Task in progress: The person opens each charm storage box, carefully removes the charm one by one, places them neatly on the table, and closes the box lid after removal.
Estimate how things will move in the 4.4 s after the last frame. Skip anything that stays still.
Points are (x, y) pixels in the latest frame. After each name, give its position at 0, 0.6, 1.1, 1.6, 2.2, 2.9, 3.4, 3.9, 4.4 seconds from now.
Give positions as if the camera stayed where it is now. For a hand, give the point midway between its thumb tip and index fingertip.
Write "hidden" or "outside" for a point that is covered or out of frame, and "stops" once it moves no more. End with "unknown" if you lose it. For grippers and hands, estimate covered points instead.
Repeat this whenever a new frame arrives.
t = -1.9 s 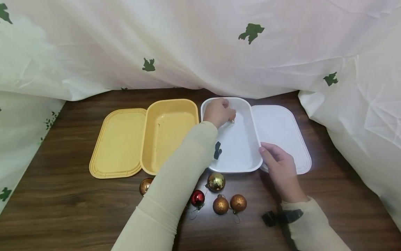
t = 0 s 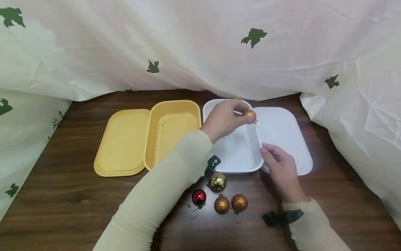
glittery orange ball ornament: (249, 116) (253, 138) (251, 165) (248, 183) (245, 191) (242, 188) stops
shiny gold ball ornament: (217, 182) (217, 182) (217, 182) hidden hidden hidden hidden (200, 176) (200, 177)
left hand: (257, 114) (261, 139) (256, 167) (253, 186) (248, 195) (248, 189) (246, 194) (242, 194) (243, 189)

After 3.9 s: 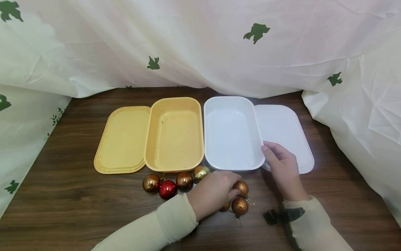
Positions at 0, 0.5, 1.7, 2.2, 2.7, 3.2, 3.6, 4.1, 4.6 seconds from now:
left hand: (243, 192) (245, 187) (180, 157) (122, 148) (95, 150) (89, 157) (90, 160) (87, 157) (88, 157)
right hand: (267, 145) (266, 144) (267, 145) (267, 144) (268, 143) (268, 143) (268, 143) (272, 138) (264, 133)

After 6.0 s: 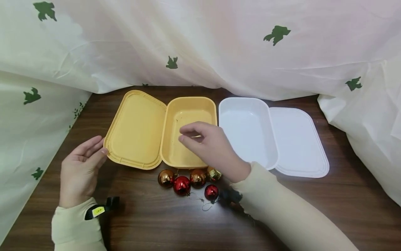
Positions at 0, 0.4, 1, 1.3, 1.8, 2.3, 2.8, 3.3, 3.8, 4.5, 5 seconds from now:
yellow plastic lid: (136, 130) (137, 130) (140, 131) (142, 130) (144, 129) (141, 127) (134, 123) (134, 120) (146, 120) (163, 121) (178, 122)
left hand: (105, 142) (107, 142) (114, 143) (119, 144) (124, 145) (125, 144) (130, 141) (137, 142) (134, 140) (137, 135) (150, 132)
right hand: (181, 135) (148, 140) (122, 138) (123, 136) (125, 131) (128, 130) (123, 128) (126, 127) (157, 120) (189, 125) (207, 129)

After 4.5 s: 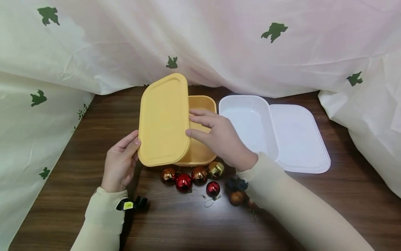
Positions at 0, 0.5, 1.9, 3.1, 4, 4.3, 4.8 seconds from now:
yellow plastic lid: (164, 121) (178, 121) (192, 129) (188, 128) stops
left hand: (139, 134) (152, 131) (168, 135) (162, 134) (185, 134) (203, 138) (233, 144)
right hand: (189, 124) (207, 127) (219, 136) (216, 135) (246, 136) (262, 137) (290, 135)

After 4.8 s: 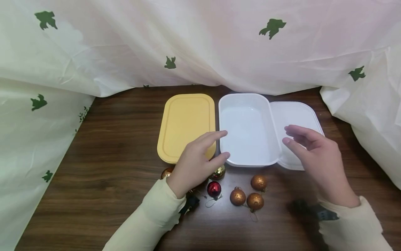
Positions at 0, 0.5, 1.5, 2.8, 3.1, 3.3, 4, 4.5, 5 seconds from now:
white plastic lid: (299, 135) (299, 135) (299, 135) (302, 135) (304, 132) (305, 129) (310, 120) (305, 117) (308, 115)
left hand: (232, 144) (262, 152) (309, 181) (304, 181) (304, 179) (305, 178) (312, 174) (316, 174) (313, 138)
right hand: (291, 133) (314, 132) (339, 146) (343, 153) (339, 149) (342, 147) (344, 143) (335, 142) (327, 144)

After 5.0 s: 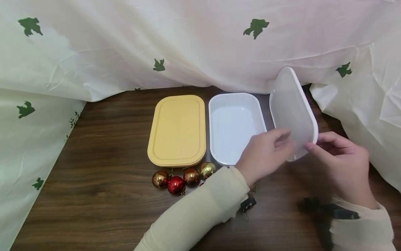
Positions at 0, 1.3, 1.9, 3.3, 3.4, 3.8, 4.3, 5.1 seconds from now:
white plastic lid: (293, 114) (287, 108) (287, 107) (241, 121) (241, 122) (240, 124) (238, 127) (237, 129)
left hand: (299, 137) (300, 126) (288, 125) (213, 136) (213, 137) (213, 140) (213, 143) (214, 147)
right hand: (314, 141) (313, 135) (301, 136) (279, 137) (278, 136) (276, 136) (274, 137) (271, 139)

